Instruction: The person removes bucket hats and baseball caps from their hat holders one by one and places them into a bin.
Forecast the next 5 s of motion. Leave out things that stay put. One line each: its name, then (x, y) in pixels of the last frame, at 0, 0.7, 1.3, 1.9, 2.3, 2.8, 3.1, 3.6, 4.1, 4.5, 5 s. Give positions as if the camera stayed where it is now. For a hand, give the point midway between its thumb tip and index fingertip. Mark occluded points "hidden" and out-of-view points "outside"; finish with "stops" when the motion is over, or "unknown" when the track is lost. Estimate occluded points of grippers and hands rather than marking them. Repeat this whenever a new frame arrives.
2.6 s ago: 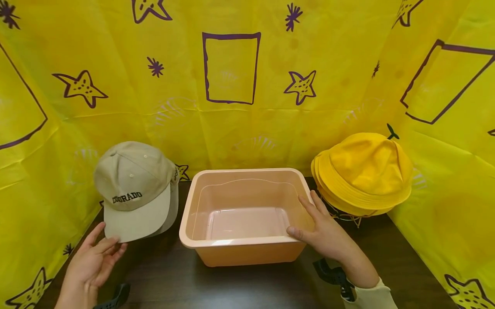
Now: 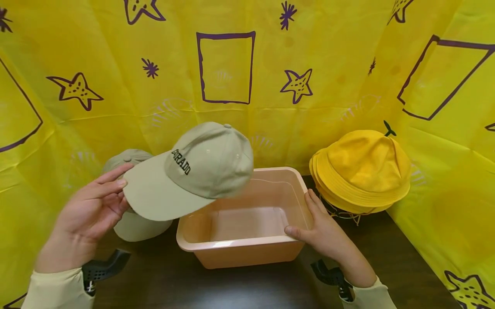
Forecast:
beige baseball cap with COLORADO lettering: (193, 170) (229, 200) (252, 206) (257, 211) (255, 212) (248, 220) (248, 220) (258, 223) (269, 220) (271, 220) (275, 220)
left hand: (122, 172) (178, 177) (208, 178) (219, 186) (217, 185) (214, 186) (235, 194) (260, 225) (265, 239) unknown

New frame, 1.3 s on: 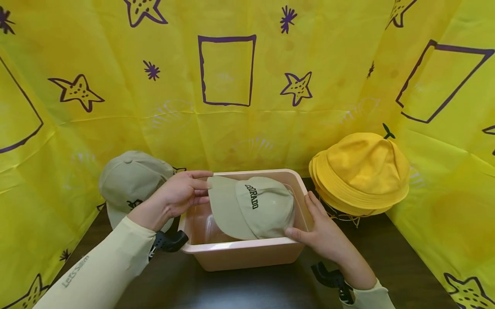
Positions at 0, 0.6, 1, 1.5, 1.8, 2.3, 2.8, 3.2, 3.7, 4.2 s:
beige baseball cap with COLORADO lettering: (252, 207) (257, 212) (256, 213) (249, 221) (249, 221) (258, 224) (269, 222) (272, 222) stops
left hand: (208, 179) (219, 187) (218, 187) (214, 187) (235, 195) (261, 226) (265, 241) unknown

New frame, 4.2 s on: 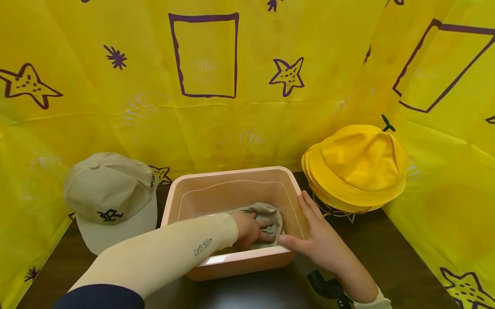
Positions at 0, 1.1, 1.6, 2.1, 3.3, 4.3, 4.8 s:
beige baseball cap with COLORADO lettering: (265, 224) (237, 231) stops
beige baseball cap with gothic R logo: (112, 202) (112, 202) (112, 202) (112, 202) (112, 202) (95, 221) (89, 227)
left hand: (260, 250) (238, 205) (127, 176) (41, 214) (71, 245) (66, 248) (50, 252)

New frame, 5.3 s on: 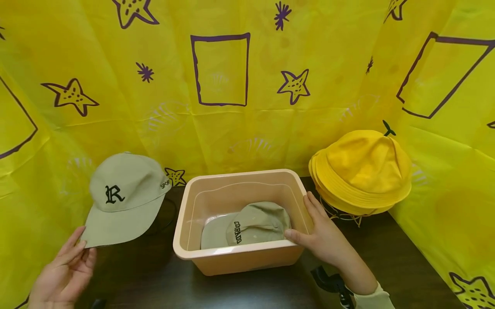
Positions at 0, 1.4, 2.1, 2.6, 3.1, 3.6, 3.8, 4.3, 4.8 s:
beige baseball cap with gothic R logo: (126, 197) (131, 151) (156, 155) (177, 166) (202, 177) (228, 198) (233, 201) (242, 206) (238, 211)
left hand: (74, 236) (80, 186) (99, 179) (116, 178) (142, 179) (174, 186) (182, 187) (195, 190) (194, 190)

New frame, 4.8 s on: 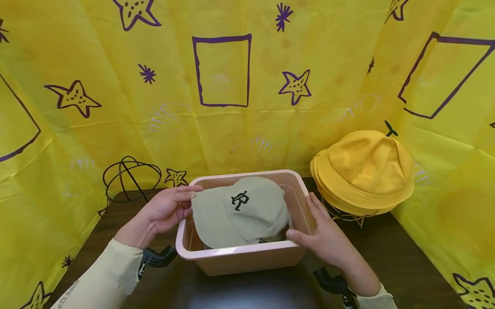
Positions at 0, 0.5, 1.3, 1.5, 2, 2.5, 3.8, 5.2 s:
beige baseball cap with gothic R logo: (241, 211) (245, 220) (255, 222) (261, 222) (265, 222) (268, 223) (268, 221) (248, 227)
left hand: (196, 191) (202, 192) (249, 228) (254, 237) (262, 241) (265, 245) (267, 246) (184, 223)

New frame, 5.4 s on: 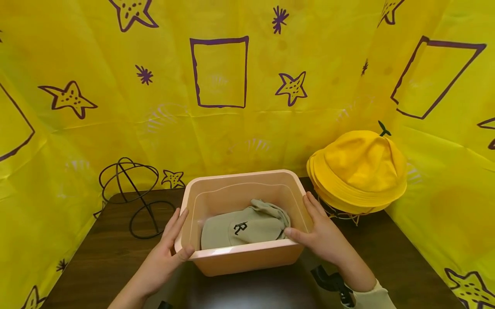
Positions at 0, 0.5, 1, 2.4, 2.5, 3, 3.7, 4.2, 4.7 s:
yellow bucket hat with green sprout: (359, 168) (359, 168) (359, 168) (359, 168) (359, 168) (359, 168) (360, 167) (363, 160) (364, 147)
right hand: (294, 213) (294, 212) (294, 213) (409, 147) (412, 139) (385, 134) (374, 142) (388, 130) (398, 111)

